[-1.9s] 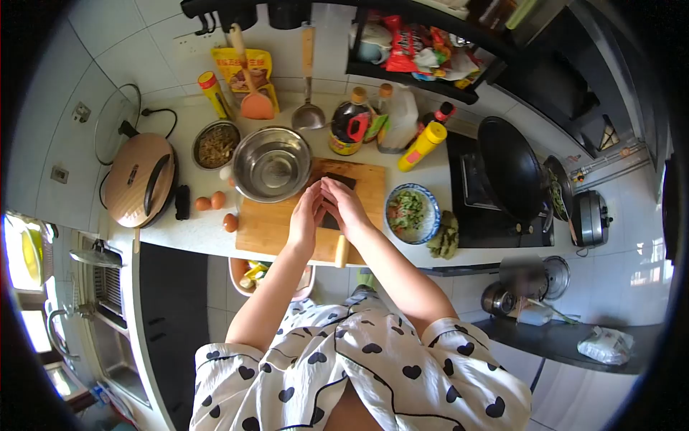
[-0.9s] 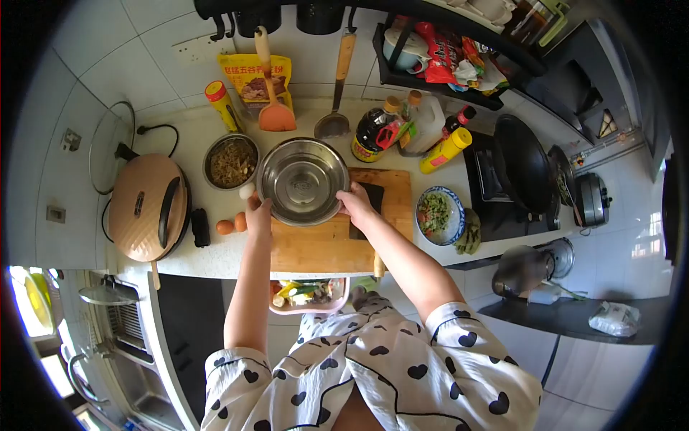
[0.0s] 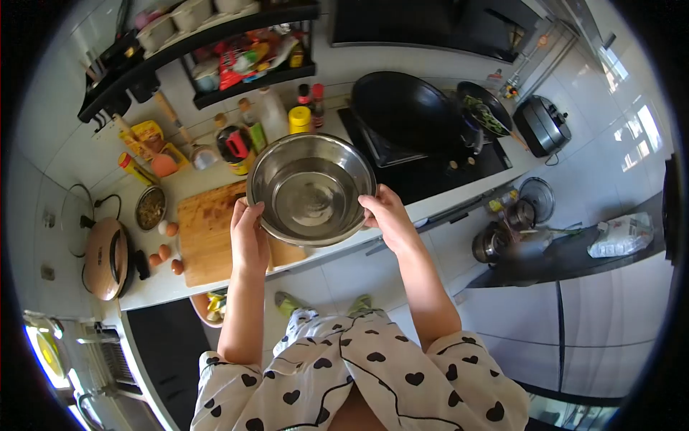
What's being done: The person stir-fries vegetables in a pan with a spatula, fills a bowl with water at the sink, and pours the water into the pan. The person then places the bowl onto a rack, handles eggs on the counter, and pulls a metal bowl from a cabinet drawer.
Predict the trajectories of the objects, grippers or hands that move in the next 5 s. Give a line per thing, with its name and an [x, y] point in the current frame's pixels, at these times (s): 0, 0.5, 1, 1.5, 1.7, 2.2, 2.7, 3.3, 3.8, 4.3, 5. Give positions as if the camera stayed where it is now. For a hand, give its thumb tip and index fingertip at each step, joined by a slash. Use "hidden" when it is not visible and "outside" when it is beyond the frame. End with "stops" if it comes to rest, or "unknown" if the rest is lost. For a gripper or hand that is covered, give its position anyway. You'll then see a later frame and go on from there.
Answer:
stainless steel mixing bowl: [311, 190] [461, 171] [489, 124] [491, 105] [496, 102] stops
left hand: [257, 204]/[258, 200] [414, 182]/[415, 175] [456, 128]/[454, 121] [468, 111]/[461, 105] [477, 108]/[470, 103] [476, 99]/[475, 99] [474, 84]/[476, 87] [474, 79]/[475, 83] [474, 78]/[474, 82] [479, 76]/[477, 81] [483, 73]/[477, 78]
right hand: [360, 197]/[363, 198] [485, 182]/[485, 186] [510, 145]/[507, 148] [507, 124]/[506, 127] [508, 117]/[508, 119] [510, 115]/[506, 117] [505, 112]/[505, 119] [504, 113]/[507, 121] stops

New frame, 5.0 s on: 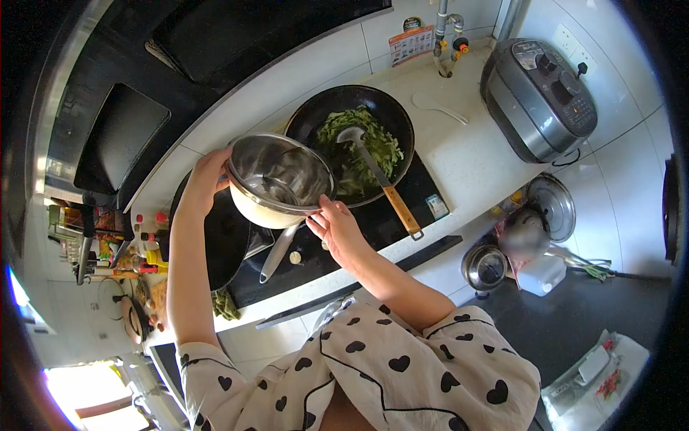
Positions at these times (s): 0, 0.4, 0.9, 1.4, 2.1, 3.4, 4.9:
stainless steel mixing bowl: [279, 180] [284, 176] [291, 168] [296, 170] [290, 176] [187, 357] outside
left hand: [226, 148]/[235, 154] [238, 133]/[248, 142] [262, 114]/[261, 132] [307, 101]/[289, 120] [296, 104]/[277, 119] [180, 375]/[180, 368] outside
right hand: [324, 195]/[323, 207] [328, 198]/[327, 208] [336, 199]/[326, 205] [337, 207]/[338, 216] [335, 210]/[335, 218] [215, 354]/[215, 355] [161, 421]/[162, 421]

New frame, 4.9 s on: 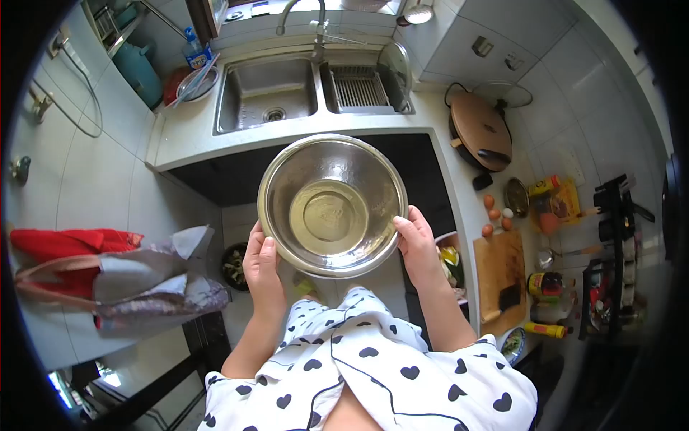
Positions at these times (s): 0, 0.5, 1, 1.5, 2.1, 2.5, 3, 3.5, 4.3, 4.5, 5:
stainless steel mixing bowl: [333, 206] [272, 105] [280, 66] [272, 54] [279, 54] [278, 52] [274, 52] [271, 55] [271, 55] [270, 56] [274, 60]
left hand: [267, 239]/[280, 228] [226, 124]/[231, 117] [253, 77]/[257, 80] [251, 65]/[253, 67] [259, 64]/[261, 66] [258, 62]/[260, 65] [255, 62]/[257, 65] [252, 65]/[254, 69] stops
right hand: [397, 219]/[392, 217] [320, 109]/[318, 111] [312, 65]/[311, 67] [322, 41]/[319, 53] [327, 55]/[322, 60] [325, 58]/[322, 62] [324, 58]/[319, 62] [323, 58]/[319, 61] [325, 55]/[319, 60] [309, 49]/[307, 59] [297, 60]/[299, 60]

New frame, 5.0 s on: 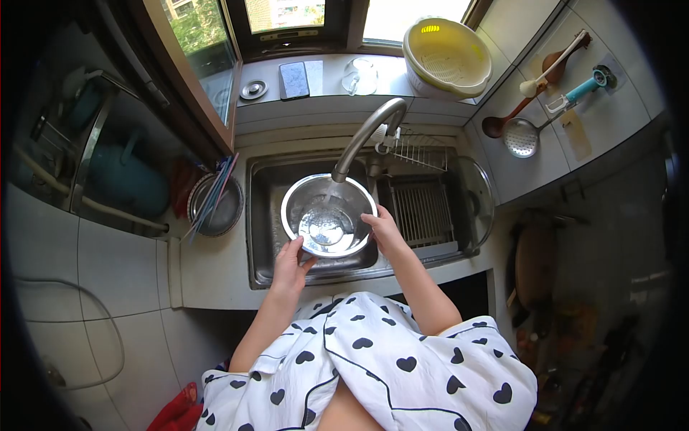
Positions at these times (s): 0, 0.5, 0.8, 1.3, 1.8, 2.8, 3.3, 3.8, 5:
right hand: [363, 215]/[363, 207] [355, 226]/[356, 214] [353, 228]/[353, 214] [358, 227]/[356, 212] stops

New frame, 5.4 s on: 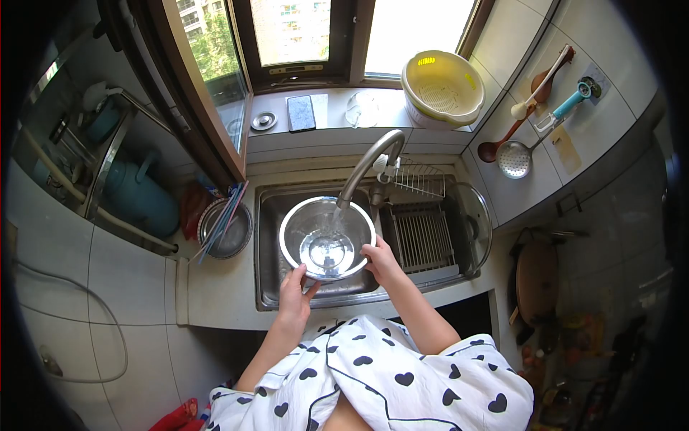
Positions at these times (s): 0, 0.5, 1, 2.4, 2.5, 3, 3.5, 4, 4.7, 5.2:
left hand: [303, 266]/[304, 265] [304, 266]/[306, 266] [304, 266]/[307, 266] [306, 267]/[308, 266] [306, 267]/[308, 266] [306, 266]/[308, 265] [307, 266]/[310, 265] [301, 254]/[312, 255] [303, 257]/[311, 256] [295, 245]/[312, 249]

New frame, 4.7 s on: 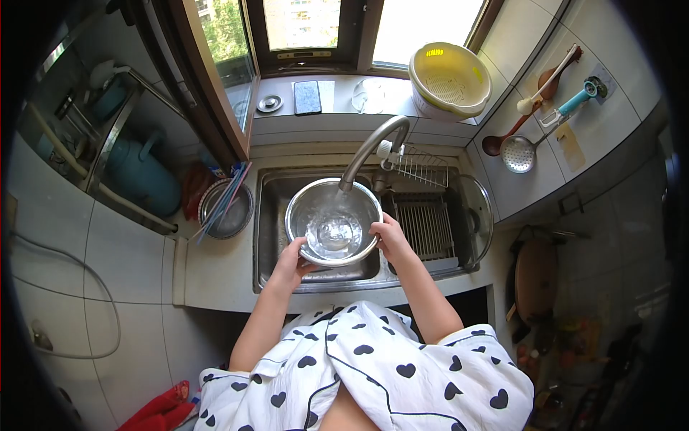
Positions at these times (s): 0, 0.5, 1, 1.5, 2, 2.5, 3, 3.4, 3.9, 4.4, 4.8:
left hand: [303, 237]/[310, 238] [295, 225]/[312, 231] [298, 228]/[313, 235] [296, 228]/[310, 236] [297, 229]/[308, 237] [297, 231]/[308, 238] [299, 233]/[309, 239] [299, 236]/[310, 239] [300, 238]/[310, 241] [301, 242]/[310, 243] [301, 244]/[310, 244]

